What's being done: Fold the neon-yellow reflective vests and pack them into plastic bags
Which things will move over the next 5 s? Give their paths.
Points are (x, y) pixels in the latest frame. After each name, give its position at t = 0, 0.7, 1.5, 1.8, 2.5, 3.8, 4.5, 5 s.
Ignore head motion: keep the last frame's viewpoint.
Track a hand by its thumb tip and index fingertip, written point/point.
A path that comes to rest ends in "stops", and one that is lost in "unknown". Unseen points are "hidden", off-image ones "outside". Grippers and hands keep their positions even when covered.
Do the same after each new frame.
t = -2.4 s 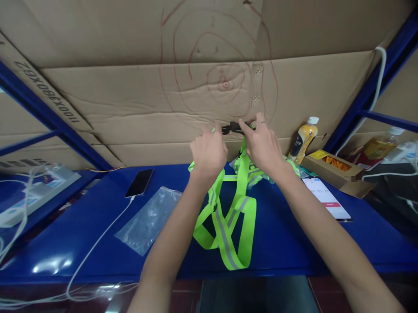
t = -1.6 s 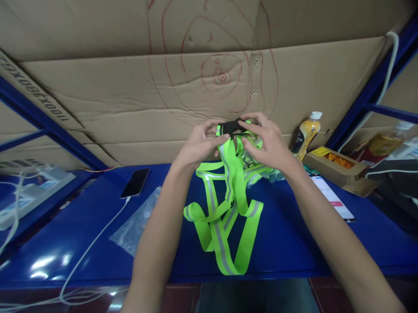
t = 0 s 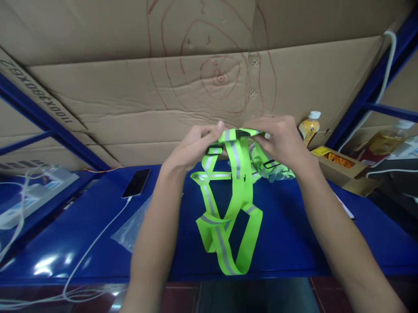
neon-yellow reflective strap vest: (230, 191) (233, 190) (235, 178) (238, 181) (218, 170) (230, 167) (230, 150) (236, 154)
left hand: (237, 131)/(234, 143) (242, 150)/(239, 146) (239, 151)/(235, 138) (238, 134)/(237, 148) (226, 141)/(216, 136) (242, 156)/(231, 158) (237, 159)/(234, 139) (248, 150)/(241, 143)
right hand: (248, 135)/(239, 137) (245, 153)/(249, 152) (241, 153)/(237, 141) (240, 152)/(243, 155) (231, 147)/(216, 132) (244, 159)/(249, 159) (236, 167)/(240, 152) (244, 156)/(256, 155)

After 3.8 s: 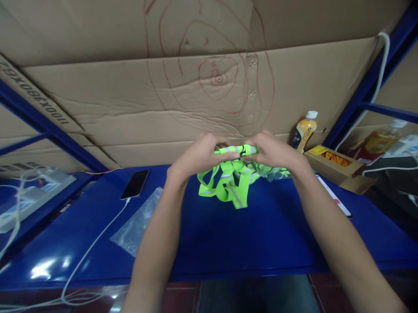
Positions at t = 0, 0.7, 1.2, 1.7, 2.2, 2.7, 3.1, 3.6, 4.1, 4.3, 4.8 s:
neon-yellow reflective strap vest: (230, 167) (229, 150) (235, 154) (236, 159) (234, 160) (230, 154) (234, 146) (243, 151) (236, 149) (234, 144) (226, 177)
left hand: (241, 155)/(230, 158) (236, 159)/(233, 139) (247, 149)/(240, 143) (241, 143)/(235, 152) (242, 161)/(239, 157) (242, 152)/(238, 156) (240, 153)/(234, 145) (232, 154)/(244, 146) (239, 162)/(242, 140) (240, 136)/(235, 136) (237, 172)/(228, 166)
right hand: (243, 159)/(249, 158) (235, 167)/(239, 152) (243, 155)/(255, 155) (247, 146)/(234, 142) (242, 171)/(250, 167) (247, 150)/(245, 150) (240, 160)/(233, 134) (244, 170)/(252, 159) (256, 153)/(239, 150) (249, 153)/(237, 146) (229, 193)/(232, 166)

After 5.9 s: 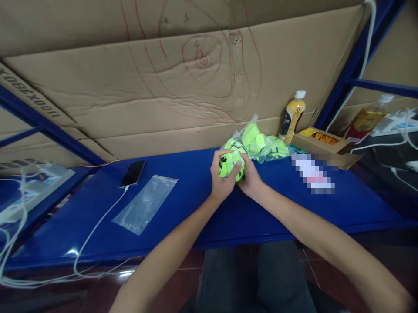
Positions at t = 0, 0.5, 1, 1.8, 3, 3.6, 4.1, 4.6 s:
clear plastic bag: (146, 204) (146, 204) (146, 204) (148, 196) (194, 175) (196, 177) (196, 171) (201, 175)
left hand: (244, 163)/(232, 155) (242, 166)/(235, 149) (245, 171)/(240, 146) (180, 181)/(160, 166) (234, 174)/(224, 152) (229, 176)/(225, 158) (230, 173)/(217, 157) (232, 178)/(222, 165)
right hand: (237, 150)/(231, 154) (245, 143)/(232, 148) (237, 150)/(230, 149) (228, 159)/(241, 152) (226, 155)/(233, 149) (225, 161)/(228, 158) (222, 162)/(224, 158) (225, 168)/(230, 170)

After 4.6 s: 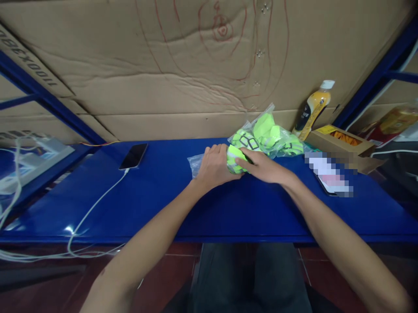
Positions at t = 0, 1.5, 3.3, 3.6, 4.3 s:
neon-yellow reflective strap vest: (234, 160) (209, 163) (215, 149) (224, 149) (212, 151)
clear plastic bag: (208, 163) (208, 163) (207, 148) (216, 147) (210, 147)
bagged neon vest with black buckles: (244, 141) (244, 141) (244, 141) (244, 141) (235, 146)
left hand: (238, 171)/(229, 156) (242, 167)/(240, 151) (214, 138)/(211, 139) (220, 139)/(216, 139) (222, 148)/(224, 139)
right hand: (234, 158)/(239, 162) (239, 166)/(237, 169) unknown

